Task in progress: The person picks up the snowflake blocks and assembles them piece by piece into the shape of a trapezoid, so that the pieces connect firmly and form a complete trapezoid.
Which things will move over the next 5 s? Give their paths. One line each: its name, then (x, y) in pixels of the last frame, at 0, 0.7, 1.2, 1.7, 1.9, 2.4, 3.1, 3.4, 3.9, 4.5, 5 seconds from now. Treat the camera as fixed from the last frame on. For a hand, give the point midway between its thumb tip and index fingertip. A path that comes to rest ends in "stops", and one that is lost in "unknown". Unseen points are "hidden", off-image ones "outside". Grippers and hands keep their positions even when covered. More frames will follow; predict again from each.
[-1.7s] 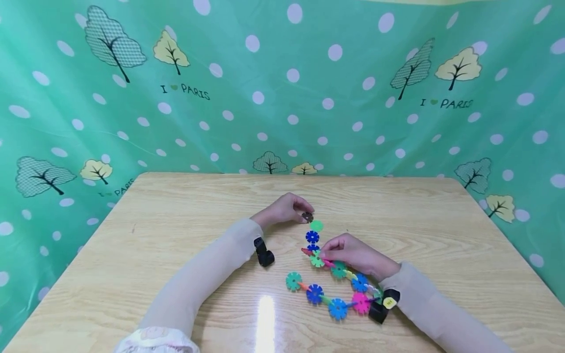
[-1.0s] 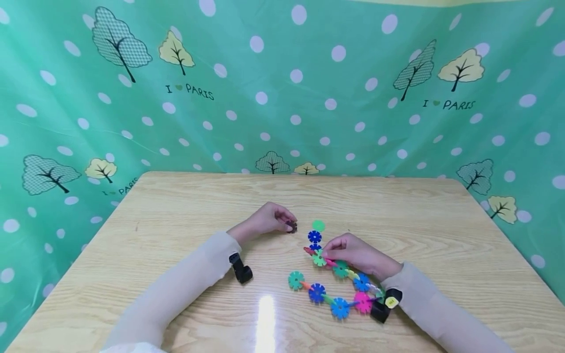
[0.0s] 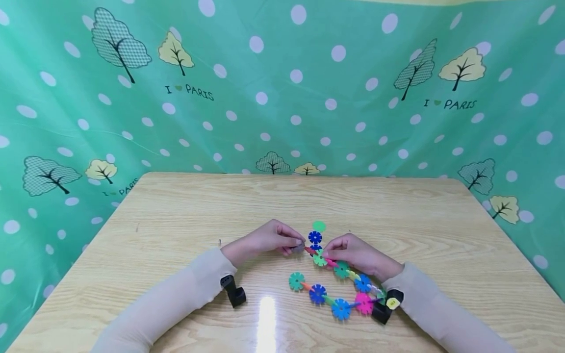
multicolored snowflake block assembly: (343, 286) (342, 287) (342, 285) (341, 284) (338, 285) (327, 286) (315, 295) (317, 299) (318, 299) (322, 299) (323, 299)
brown snowflake block: (298, 247) (302, 247) (303, 246) (303, 242) (302, 240) (304, 237) (311, 241) (319, 241) (328, 242) (334, 244) (336, 243)
left hand: (299, 244) (301, 243) (302, 243) (302, 241) (302, 237) (305, 232) (311, 236) (317, 240) (311, 227) stops
right hand: (320, 258) (319, 256) (320, 255) (319, 254) (318, 253) (316, 251) (315, 252) (318, 245) (331, 246) (336, 246) (338, 246)

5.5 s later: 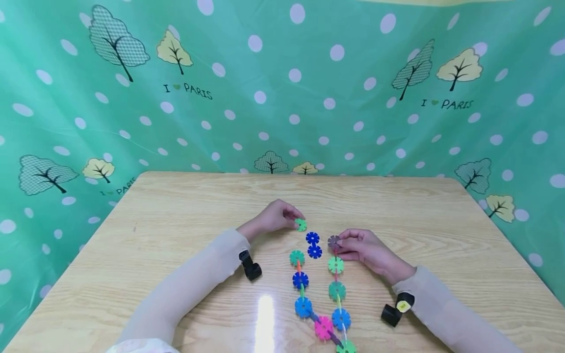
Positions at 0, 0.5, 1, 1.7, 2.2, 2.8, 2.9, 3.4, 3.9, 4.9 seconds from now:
multicolored snowflake block assembly: (321, 297) (321, 297) (322, 298) (315, 297) (305, 294) (294, 293) stops
brown snowflake block: (335, 242) (334, 242) (335, 244) (333, 242) (333, 246) (330, 247) (330, 248) (330, 250) (330, 252) (330, 255)
light green snowflake block: (301, 225) (310, 237) (322, 251) (324, 245) (323, 247) (320, 248) (320, 248) (321, 250) (322, 252) (319, 256)
left hand: (298, 225) (304, 237) (315, 255) (318, 250) (318, 251) (315, 253) (315, 253) (315, 255) (316, 256) (309, 234)
right hand: (336, 245) (335, 245) (336, 245) (335, 245) (335, 248) (331, 252) (331, 253) (333, 256) (334, 257) (329, 259)

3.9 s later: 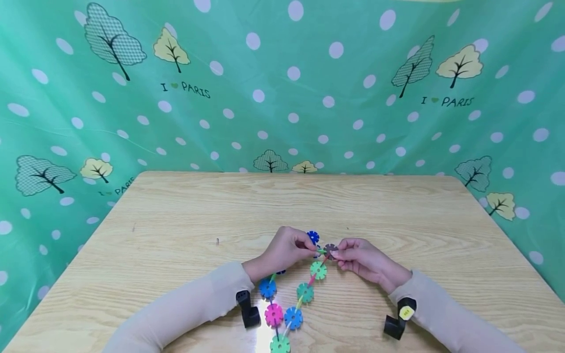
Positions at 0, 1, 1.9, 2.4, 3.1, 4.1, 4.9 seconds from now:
dark blue snowflake block: (313, 237) (313, 237) (312, 238) (302, 232) (292, 233) (309, 253) (312, 253)
left hand: (315, 256) (308, 233) (310, 237) (301, 236) (290, 233) (305, 253) (311, 253)

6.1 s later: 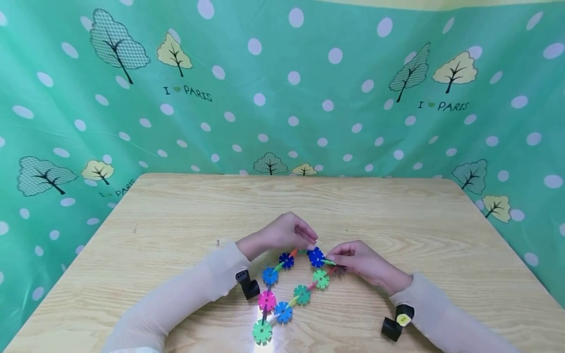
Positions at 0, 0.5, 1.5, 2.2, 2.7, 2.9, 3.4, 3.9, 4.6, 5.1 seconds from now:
multicolored snowflake block assembly: (289, 287) (293, 292) (303, 303) (303, 303) (303, 304) (303, 304) (303, 301) stops
brown snowflake block: (338, 268) (344, 277) (347, 275) (347, 275) (350, 280) (348, 279) (349, 273) stops
light green snowflake block: (329, 262) (334, 270) (338, 270) (336, 272) (338, 276) (338, 275) (338, 267) stops
dark blue snowflake block: (317, 259) (322, 268) (325, 269) (324, 273) (327, 276) (326, 274) (327, 267) stops
dark blue snowflake block: (313, 252) (313, 252) (312, 250) (289, 235) (296, 236) (298, 238) (309, 255) (316, 261) stops
left hand: (311, 247) (312, 242) (311, 252) (288, 236) (293, 236) (295, 237) (305, 253) (311, 263) stops

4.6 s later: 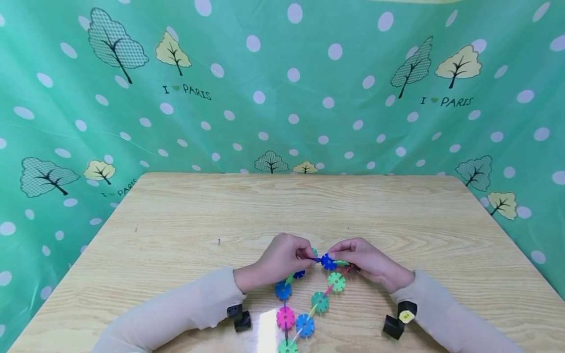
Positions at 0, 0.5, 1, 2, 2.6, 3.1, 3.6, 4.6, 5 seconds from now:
multicolored snowflake block assembly: (305, 297) (305, 298) (304, 296) (306, 295) (311, 300) (313, 305) (314, 307) (312, 308) (308, 298)
left hand: (313, 265) (315, 265) (309, 251) (308, 256) (308, 252) (305, 257) (307, 260) (311, 262) (310, 254)

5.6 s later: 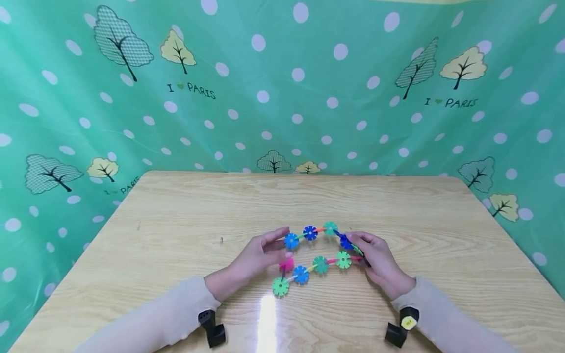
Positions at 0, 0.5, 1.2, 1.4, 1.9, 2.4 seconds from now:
multicolored snowflake block assembly: (315, 254) (318, 235) (307, 209) stops
brown snowflake block: (364, 261) (364, 255) (349, 232) (346, 225) (342, 224) (342, 226)
light green snowflake block: (357, 250) (358, 243) (346, 219) (344, 216) (338, 215) (338, 215)
dark blue snowflake block: (346, 242) (350, 234) (339, 210) (337, 207) (332, 208) (332, 209)
dark blue snowflake block: (338, 233) (343, 224) (335, 201) (333, 197) (327, 200) (327, 201)
left hand: (286, 243) (285, 240) (282, 208) (281, 204) (280, 207) (279, 209)
right hand: (346, 236) (351, 228) (335, 208) (331, 210) (326, 208) (326, 209)

